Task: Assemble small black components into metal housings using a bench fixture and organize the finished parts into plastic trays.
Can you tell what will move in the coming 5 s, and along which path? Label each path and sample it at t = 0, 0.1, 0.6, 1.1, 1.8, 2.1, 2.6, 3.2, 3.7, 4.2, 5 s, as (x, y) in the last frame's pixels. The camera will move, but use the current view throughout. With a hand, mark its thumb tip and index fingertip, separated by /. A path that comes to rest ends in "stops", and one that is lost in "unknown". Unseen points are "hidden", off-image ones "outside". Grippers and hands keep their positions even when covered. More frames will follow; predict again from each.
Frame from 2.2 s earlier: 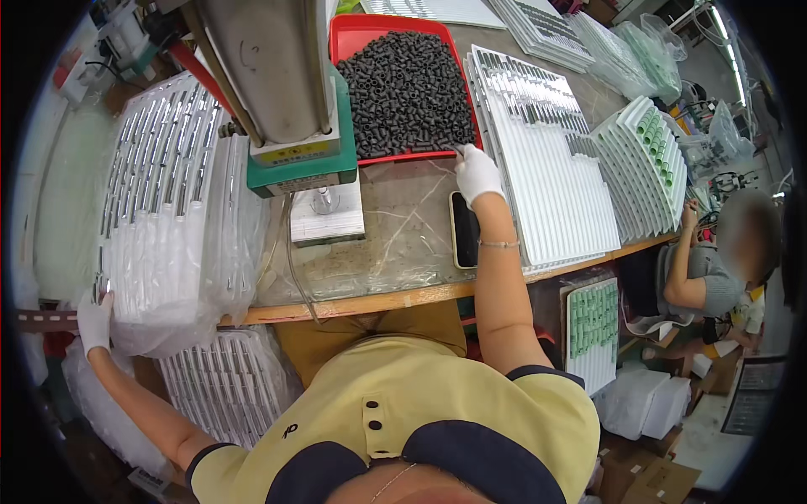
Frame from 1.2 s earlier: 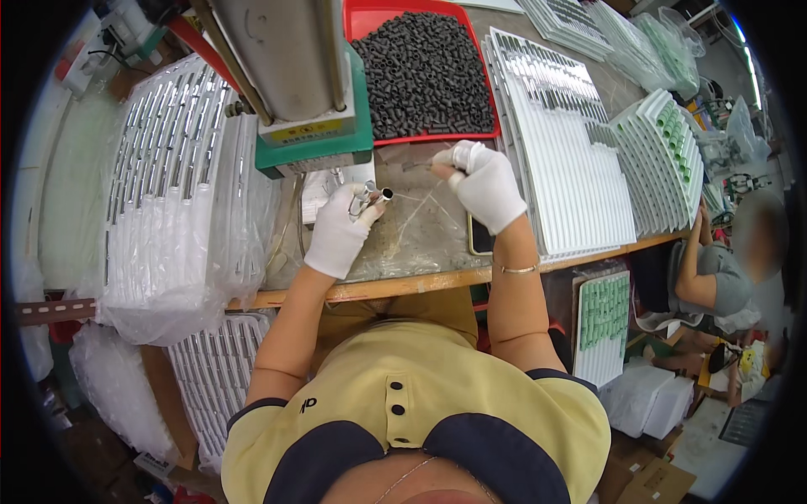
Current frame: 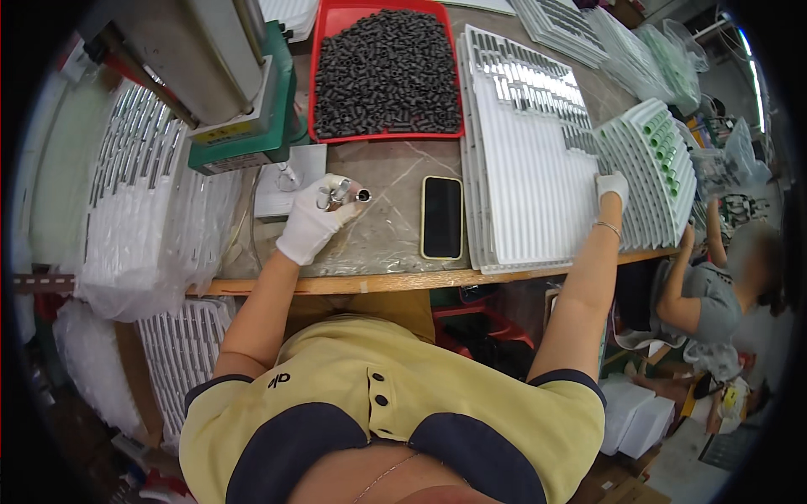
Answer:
bunch of chrome tube housings: (342, 194) (341, 200) (304, 219) (289, 225) (289, 173) (245, 186) (282, 241) (91, 251) (74, 224) (239, 278) (339, 205)
metal tweezers: (419, 199) (416, 202) (401, 214) (332, 222) (316, 180) (303, 177) (315, 224) (376, 207) (401, 139) (383, 128) (373, 201)
slim silver metal sleeve: hidden hidden (414, 202) (311, 218) hidden hidden hidden hidden hidden hidden hidden
left hand: (360, 208)/(355, 194) (361, 211)/(356, 198) (324, 226)/(318, 211) (310, 233)/(302, 218) (298, 184)/(286, 177) (255, 191)/(254, 189) (303, 258)/(298, 244) (113, 242)/(97, 252) (83, 228)/(81, 227) (260, 288)/(251, 275) (354, 212)/(348, 201)
right hand: (599, 175)/(608, 178) (603, 176)/(613, 179) (403, 213)/(416, 199) (313, 227)/(321, 210) (310, 186)/(315, 170) (301, 186)/(310, 171) (307, 236)/(304, 221) (364, 217)/(373, 195) (406, 144)/(412, 138) (403, 131)/(390, 126) (404, 201)/(410, 202)

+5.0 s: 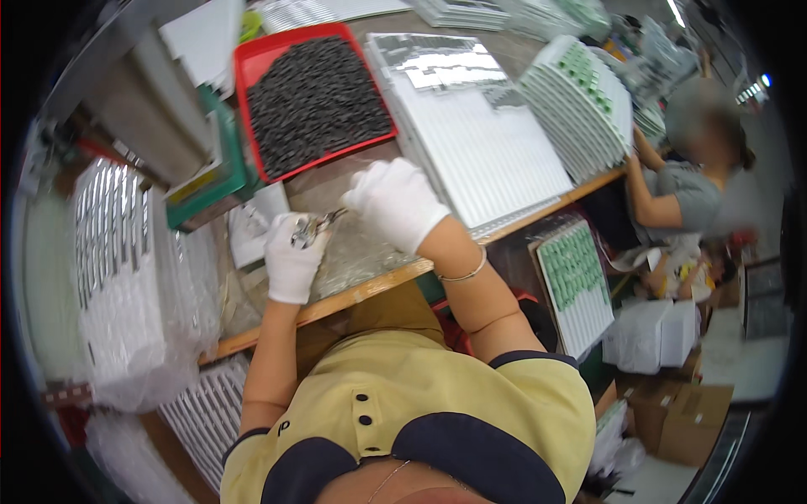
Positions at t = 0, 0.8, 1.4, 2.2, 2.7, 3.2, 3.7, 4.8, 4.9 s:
bunch of chrome tube housings: (310, 229) (308, 228) (281, 277) (280, 257) (253, 215) (220, 249) (262, 270) (78, 352) (76, 350)
metal tweezers: (338, 213) hidden hidden (309, 240) (277, 208) (267, 212) (289, 241) (373, 137) (373, 135)
left hand: (326, 231)/(316, 222) (327, 243)/(319, 231) (308, 291)/(298, 273) (308, 258)/(294, 247) (263, 237)/(246, 223) (236, 251)/(228, 243) (285, 275)/(270, 266) (89, 358)/(83, 355) (86, 356)/(81, 353)
right hand: (366, 204)/(371, 202) (500, 107)/(510, 107) (497, 108)/(508, 110) (302, 251)/(301, 230) (269, 220)/(273, 207) (267, 224)/(275, 206) (282, 254)/(276, 247) (378, 139)/(381, 136) (376, 137)/(379, 133)

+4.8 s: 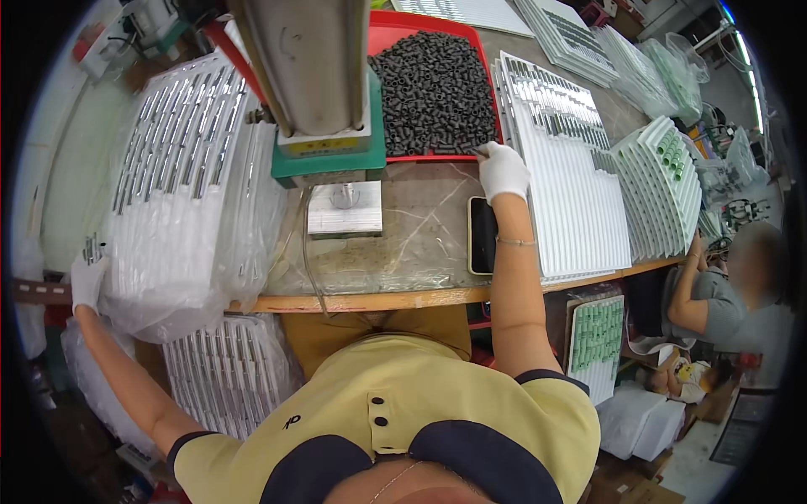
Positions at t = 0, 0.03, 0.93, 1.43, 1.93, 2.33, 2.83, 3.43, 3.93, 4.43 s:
bunch of chrome tube housings: (92, 249) (90, 247) (340, 232) (364, 219) (384, 235) (364, 206) (358, 226) (354, 245) (331, 183) (293, 239)
metal tweezers: (478, 152) (478, 150) (417, 154) (408, 215) (593, 175) (563, 192) (493, 229) (396, 246) (362, 182) (346, 183)
slim silver metal sleeve: hidden hidden hidden hidden hidden hidden (496, 215) (385, 240) hidden hidden
left hand: (102, 259)/(96, 254) (100, 256)/(95, 251) (360, 241)/(352, 223) (389, 230)/(378, 220) (403, 251)/(396, 238) (389, 228)/(380, 214) (386, 239)/(377, 222) (382, 254)/(365, 240) (342, 195)/(328, 181) (314, 248)/(299, 240)
right hand: (483, 157)/(485, 154) (481, 154)/(483, 150) (420, 156)/(422, 154) (432, 221)/(428, 212) (585, 182)/(586, 178) (593, 164)/(605, 167) (486, 219)/(489, 202) (380, 252)/(386, 232) (354, 192)/(365, 181) (347, 193)/(362, 189)

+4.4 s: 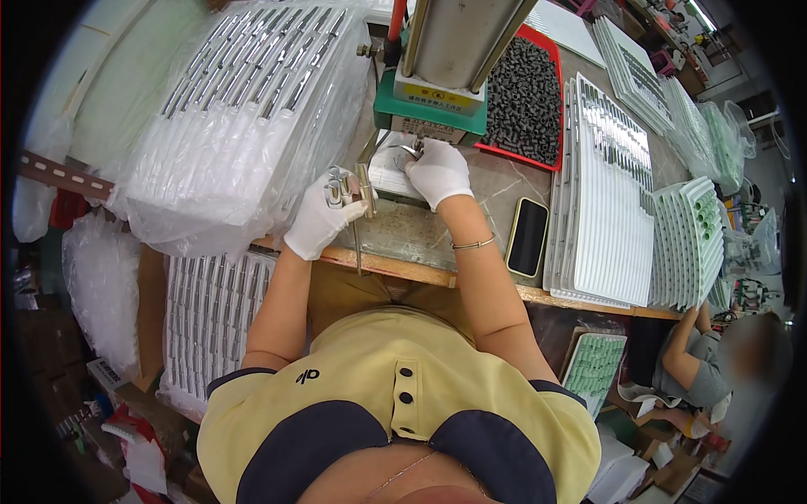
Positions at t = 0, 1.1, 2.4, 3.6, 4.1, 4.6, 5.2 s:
bunch of chrome tube housings: (347, 188) (408, 229) (255, 137) (212, 134) (210, 129) hidden hidden
metal tweezers: (409, 150) (441, 207) (465, 234) (471, 229) (472, 227) (457, 231) hidden
left hand: (366, 202)/(352, 190) (418, 241)/(405, 226) (268, 154)/(251, 151) (209, 141)/(194, 137) (181, 116)/(175, 114) (221, 198)/(201, 175) (225, 229)/(212, 229)
right hand: (408, 160)/(421, 160) (419, 210)/(443, 216) (457, 242)/(459, 245) (461, 238)/(460, 239) (464, 235)/(459, 238) (459, 241)/(467, 228) (209, 179)/(191, 148)

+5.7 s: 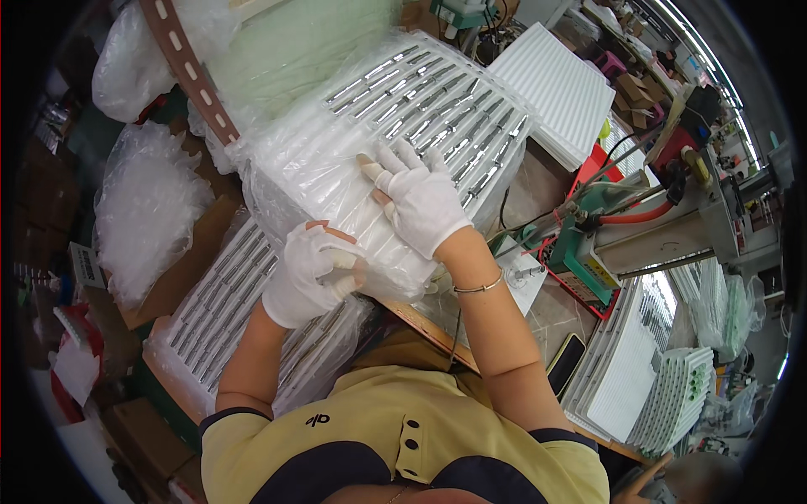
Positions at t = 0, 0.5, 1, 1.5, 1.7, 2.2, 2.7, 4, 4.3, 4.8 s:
white grooved tray of chrome tubes in plastic wrap: (385, 151) (385, 151) (385, 151) (385, 151) (385, 151) (394, 143) (401, 129) (335, 217) (281, 302) (203, 365)
left hand: (356, 275)/(354, 267) (264, 206)/(258, 164) (465, 126)/(470, 96) (428, 80)/(417, 61) (349, 63)/(334, 69) (331, 84)/(319, 87) (322, 89)/(316, 92) (257, 143)/(265, 135) (198, 190)/(216, 160) (129, 312)/(132, 291)
right hand: (381, 194)/(370, 159) (394, 225)/(403, 177) (457, 268)/(484, 222) (469, 250)/(481, 222) (475, 229)/(479, 211) (493, 196)/(480, 189) (496, 160)/(478, 154) (480, 189)/(471, 184) (398, 283)/(395, 272) (254, 378)/(253, 363)

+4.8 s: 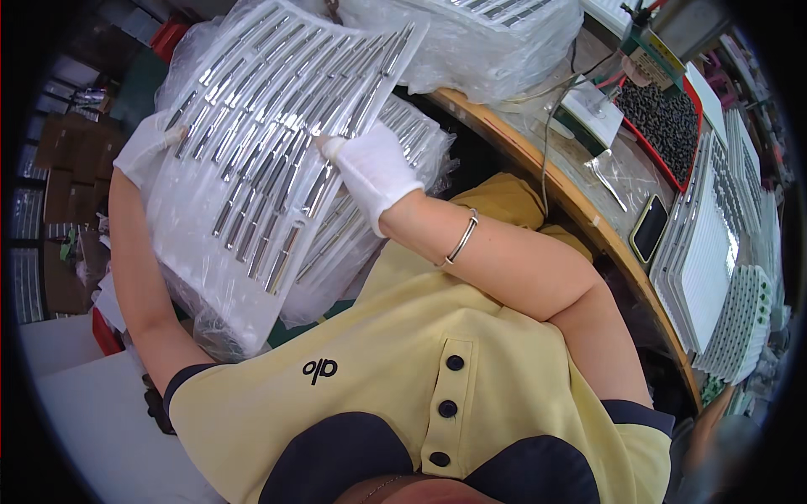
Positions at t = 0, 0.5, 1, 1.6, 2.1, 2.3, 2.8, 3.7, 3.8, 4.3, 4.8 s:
white grooved tray of chrome tubes in plastic wrap: (258, 157) (300, 189) (322, 179) (330, 181) (314, 173) (316, 176) (320, 176) (328, 175) stops
left hand: (185, 129)/(192, 119) (241, 166)/(242, 152) (271, 150)/(269, 141) (277, 135)/(266, 120) (436, 159)/(440, 127) (436, 161)/(439, 130) (302, 199)/(274, 191) (230, 186)/(232, 176) (232, 155)/(247, 145) (241, 142)/(241, 139) (237, 142)/(242, 135)
right hand: (322, 137)/(323, 133) (340, 186)/(347, 202) (368, 184)/(375, 197) (410, 174)/(404, 189) (453, 137)/(452, 130) (446, 141)/(446, 131) (471, 154)/(462, 159) (551, 189)/(542, 178) (592, 188)/(594, 180) (609, 196)/(617, 193) (611, 193)/(617, 197)

